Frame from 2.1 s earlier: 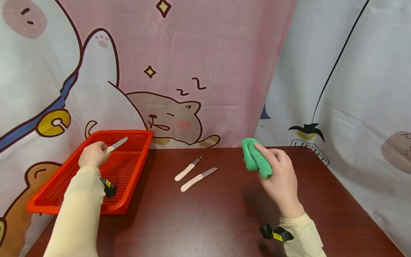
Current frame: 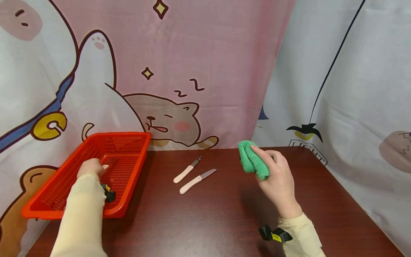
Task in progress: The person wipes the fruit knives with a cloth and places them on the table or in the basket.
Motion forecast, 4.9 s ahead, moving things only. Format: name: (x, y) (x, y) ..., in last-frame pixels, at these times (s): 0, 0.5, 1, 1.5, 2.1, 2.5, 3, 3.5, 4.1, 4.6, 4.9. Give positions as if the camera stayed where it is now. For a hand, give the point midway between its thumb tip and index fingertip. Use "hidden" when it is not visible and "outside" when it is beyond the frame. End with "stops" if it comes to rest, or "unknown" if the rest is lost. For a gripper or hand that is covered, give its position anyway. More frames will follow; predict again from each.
white-handled fruit knife: (105, 167) (105, 178) stops
left hand: (110, 171) (112, 174) (110, 162) (111, 149) (118, 139) (130, 137) (154, 146) (183, 163) (200, 175) (201, 181) (199, 183)

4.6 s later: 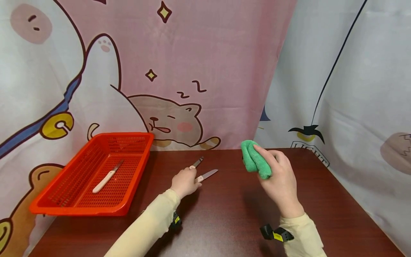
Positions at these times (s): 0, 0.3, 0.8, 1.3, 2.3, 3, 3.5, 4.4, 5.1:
white-handled fruit knife: (200, 178) (200, 179) (200, 179) (200, 177) (202, 173) (204, 167) (205, 168) (208, 177) (212, 176)
green cloth: (256, 159) (256, 159) (255, 160) (256, 159) (254, 160) (244, 164) (234, 169) (222, 178) (234, 169)
left hand: (202, 181) (200, 183) (200, 183) (200, 184) (204, 180) (207, 174) (210, 175) (215, 182) (216, 184)
right hand: (263, 159) (262, 159) (262, 159) (263, 159) (261, 160) (253, 163) (242, 169) (227, 178) (240, 170)

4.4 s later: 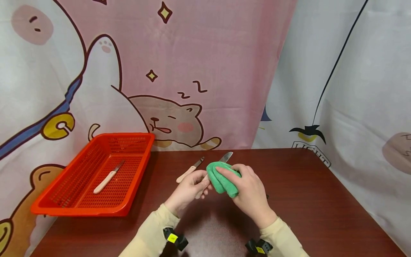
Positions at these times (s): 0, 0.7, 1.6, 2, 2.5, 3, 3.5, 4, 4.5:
green cloth: (223, 178) (235, 170) (248, 163) (243, 165) (227, 175) (221, 180) (223, 178) (231, 170) (236, 167)
right hand: (228, 178) (241, 171) (257, 163) (250, 166) (234, 175) (227, 179) (229, 177) (239, 170) (244, 167)

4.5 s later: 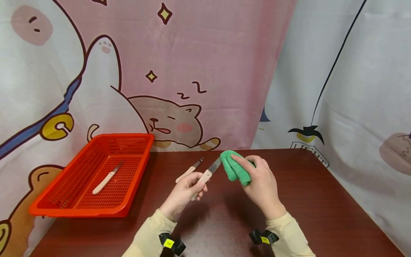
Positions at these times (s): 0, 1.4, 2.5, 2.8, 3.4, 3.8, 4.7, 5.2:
green cloth: (236, 167) (224, 176) (221, 179) (227, 173) (237, 168) (245, 163) stops
left hand: (212, 184) (211, 183) (212, 184) (213, 185) (214, 186) (213, 185) (206, 179) (205, 175)
right hand: (243, 167) (231, 175) (228, 178) (234, 174) (245, 168) (254, 164) stops

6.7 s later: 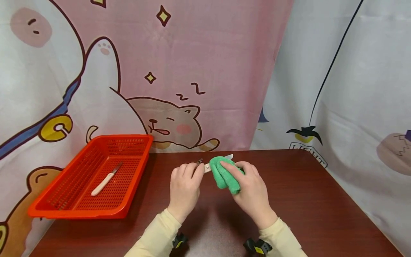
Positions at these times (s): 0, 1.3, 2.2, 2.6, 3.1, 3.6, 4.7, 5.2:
green cloth: (225, 174) (247, 163) (223, 178) (223, 177) (232, 170) (239, 166) (230, 171) (225, 176)
right hand: (232, 174) (253, 163) (229, 177) (229, 176) (238, 171) (247, 167) (239, 172) (232, 175)

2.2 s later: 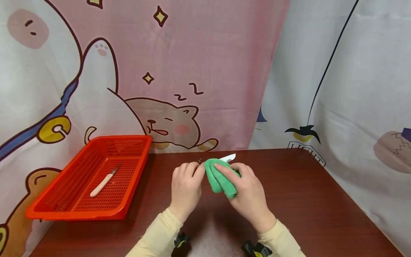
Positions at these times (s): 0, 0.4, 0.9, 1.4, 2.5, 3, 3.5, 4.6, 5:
white-handled fruit knife: (205, 167) (206, 168) (206, 167) (206, 167) (208, 167) (208, 166) (207, 168) (203, 166) (195, 159)
green cloth: (221, 178) (221, 176) (230, 170) (238, 165) (228, 171) (223, 175) (222, 175) (244, 162) (249, 160)
left hand: (206, 168) (207, 168) (206, 168) (205, 168) (208, 167) (208, 168) (209, 168) (204, 168) (195, 162)
right hand: (227, 176) (227, 176) (237, 171) (245, 167) (237, 171) (230, 175) (229, 175) (251, 163) (257, 160)

